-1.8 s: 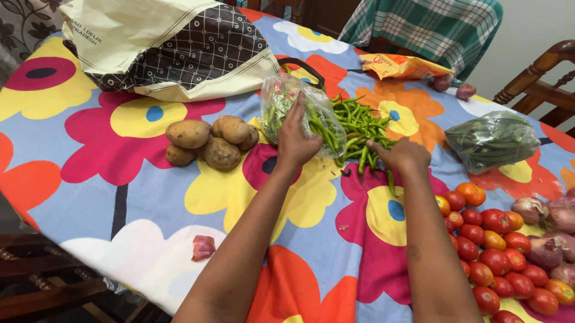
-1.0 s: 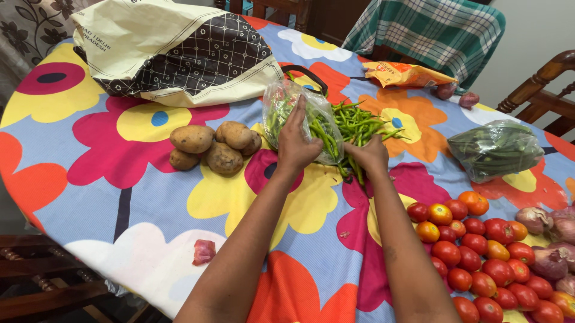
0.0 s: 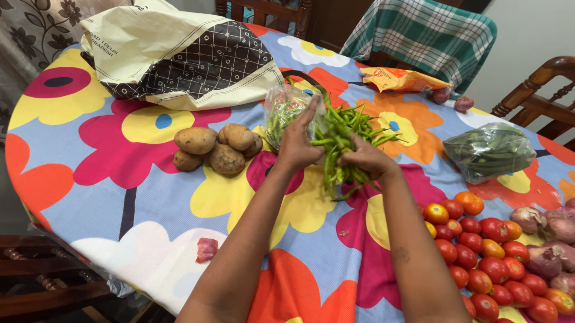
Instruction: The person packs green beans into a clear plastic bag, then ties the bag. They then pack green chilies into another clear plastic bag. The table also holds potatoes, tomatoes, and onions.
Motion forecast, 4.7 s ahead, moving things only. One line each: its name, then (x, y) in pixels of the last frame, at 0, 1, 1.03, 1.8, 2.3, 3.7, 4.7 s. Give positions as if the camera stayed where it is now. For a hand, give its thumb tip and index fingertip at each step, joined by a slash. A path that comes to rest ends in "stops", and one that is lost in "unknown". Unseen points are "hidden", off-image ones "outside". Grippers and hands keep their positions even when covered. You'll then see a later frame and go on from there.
clear plastic bag of green chilies: (291, 117) (288, 116) (289, 114) (308, 120) (309, 106) stops
bunch of loose green chilies: (341, 145) (334, 136) (334, 135) (326, 118) (340, 144) stops
left hand: (321, 146)/(317, 94) (313, 133)/(316, 88) (314, 132)/(318, 87) (305, 108)/(287, 67) (305, 95)/(293, 49) (303, 91)/(284, 46) (294, 89)/(276, 46)
right hand: (341, 159)/(333, 131) (321, 119)/(317, 121) (323, 115)/(319, 117) (327, 107)/(319, 109) (344, 101)/(337, 95) (338, 98)/(324, 85) (316, 153)/(309, 145)

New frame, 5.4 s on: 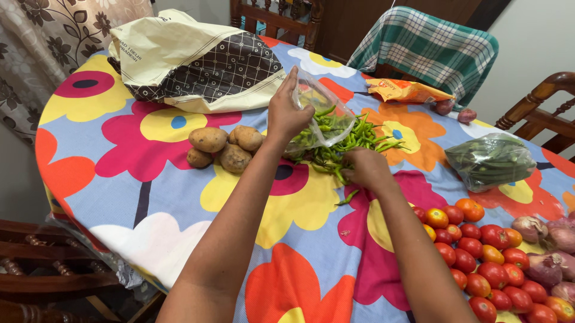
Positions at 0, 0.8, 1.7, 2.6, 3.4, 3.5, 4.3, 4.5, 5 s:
clear plastic bag of green chilies: (319, 115) (320, 115) (317, 113) (319, 115) (302, 117) (299, 118) (303, 115) (303, 115) (306, 112)
bunch of loose green chilies: (350, 151) (355, 143) (355, 142) (367, 145) (327, 130) (329, 131) (314, 112) (339, 136) (339, 136)
left hand: (309, 107)/(293, 66) (310, 115)/(293, 77) (304, 111)/(289, 72) (310, 113)/(294, 68) (315, 126)/(318, 74) (317, 130)/(324, 79) (303, 111)/(287, 73) (297, 107)/(278, 72) (298, 108)/(279, 68)
right hand: (344, 175)/(343, 163) (338, 158)/(353, 135) (328, 161)/(344, 134) (360, 143)/(369, 128) (329, 143)/(317, 123) (330, 143)/(319, 127) (304, 97)/(304, 92) (317, 95)/(313, 94) (334, 109)/(334, 120)

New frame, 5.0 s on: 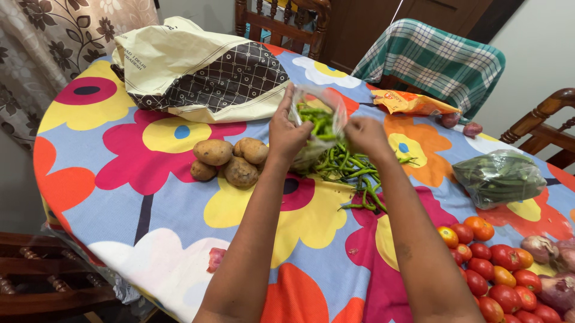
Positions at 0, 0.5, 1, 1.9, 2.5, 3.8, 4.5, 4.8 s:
clear plastic bag of green chilies: (316, 127) (311, 128) (314, 132) (320, 114) (321, 105) (327, 129) (326, 134) (335, 132)
bunch of loose green chilies: (352, 167) (352, 167) (352, 167) (352, 167) (368, 150) (378, 166) stops
left hand: (309, 124)/(290, 83) (300, 116)/(275, 78) (314, 128)/(305, 80) (310, 94)/(306, 66) (324, 76)/(318, 42) (321, 125)/(314, 84) (324, 134)/(322, 90) (324, 133)/(319, 87)
right hand: (344, 125)/(343, 135) (349, 113)/(353, 120) (324, 125)/(319, 111) (327, 169)/(320, 164) (324, 170)/(321, 160) (380, 206)/(394, 178) (357, 141)/(339, 132) (378, 132)/(377, 125)

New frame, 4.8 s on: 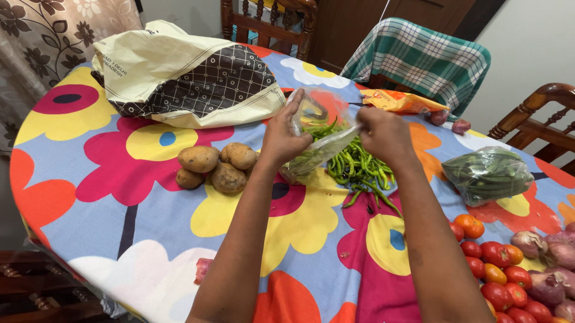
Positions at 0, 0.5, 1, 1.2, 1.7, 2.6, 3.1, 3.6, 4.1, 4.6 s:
clear plastic bag of green chilies: (318, 133) (330, 131) (330, 129) (330, 130) (330, 129) (324, 133) (305, 136) (301, 133) (303, 137) (307, 137)
bunch of loose green chilies: (361, 167) (361, 167) (364, 165) (371, 161) (371, 159) (412, 105) (323, 136) (323, 125) (310, 125) (366, 160)
left hand: (307, 135)/(300, 88) (325, 141)/(310, 88) (325, 139)/(308, 87) (322, 140)/(307, 89) (321, 141)/(307, 90) (319, 141)/(305, 90) (306, 135)/(287, 81) (328, 146)/(316, 94) (301, 131)/(282, 88) (308, 132)/(288, 85)
right hand: (361, 131)/(360, 125) (361, 187)/(379, 177) (356, 155)/(366, 145) (331, 163)/(354, 143) (341, 172)/(359, 142) (411, 106)/(428, 84) (329, 151)/(320, 126) (324, 108)/(322, 106) (311, 106)/(310, 99) (331, 122)/(322, 103)

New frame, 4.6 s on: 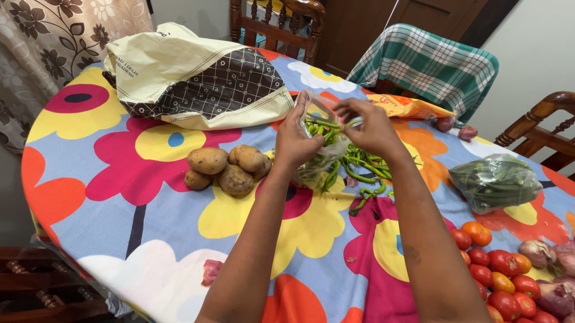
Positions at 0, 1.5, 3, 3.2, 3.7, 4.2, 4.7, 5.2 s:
clear plastic bag of green chilies: (319, 142) (329, 130) (340, 133) (340, 133) (338, 133) (329, 135) (337, 135) (338, 134)
left hand: (320, 136)/(302, 90) (320, 133)/(300, 86) (342, 143)/(324, 91) (341, 144)/(324, 92) (338, 143)/(320, 92) (337, 141)/(315, 89) (339, 138)/(317, 87) (343, 145)/(325, 94)
right hand: (343, 127)/(335, 108) (387, 143)/(386, 142) (387, 193)/(382, 187) (372, 187)/(372, 182) (374, 198)/(372, 190) (346, 131)/(349, 124) (380, 152)/(374, 151) (398, 180)/(405, 178)

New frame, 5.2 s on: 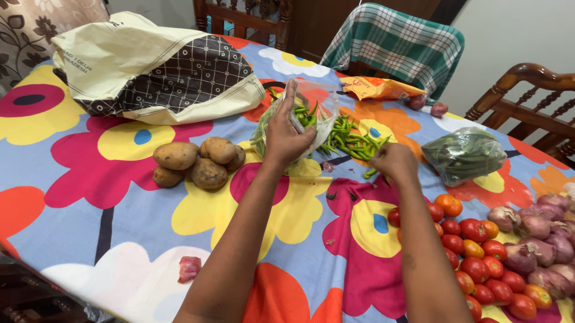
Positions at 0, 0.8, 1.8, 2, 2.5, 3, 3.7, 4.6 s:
clear plastic bag of green chilies: (305, 119) (305, 120) (292, 123) (301, 119) (304, 120) (304, 119) (304, 119) (290, 129)
bunch of loose green chilies: (354, 142) (354, 142) (354, 142) (354, 142) (354, 142) (338, 129) (328, 133) (277, 102)
left hand: (311, 130)/(288, 79) (313, 132)/(292, 81) (290, 121)/(265, 76) (295, 120)/(271, 73) (295, 126)/(270, 79) (297, 127)/(271, 78) (299, 126)/(272, 77) (296, 120)/(266, 77)
right hand: (370, 161)/(377, 158) (400, 179)/(412, 177) (312, 127)/(291, 108) (358, 114)/(350, 106) (346, 157)/(371, 134) (339, 157)/(353, 140) (343, 160)/(354, 142) (301, 125)/(292, 93)

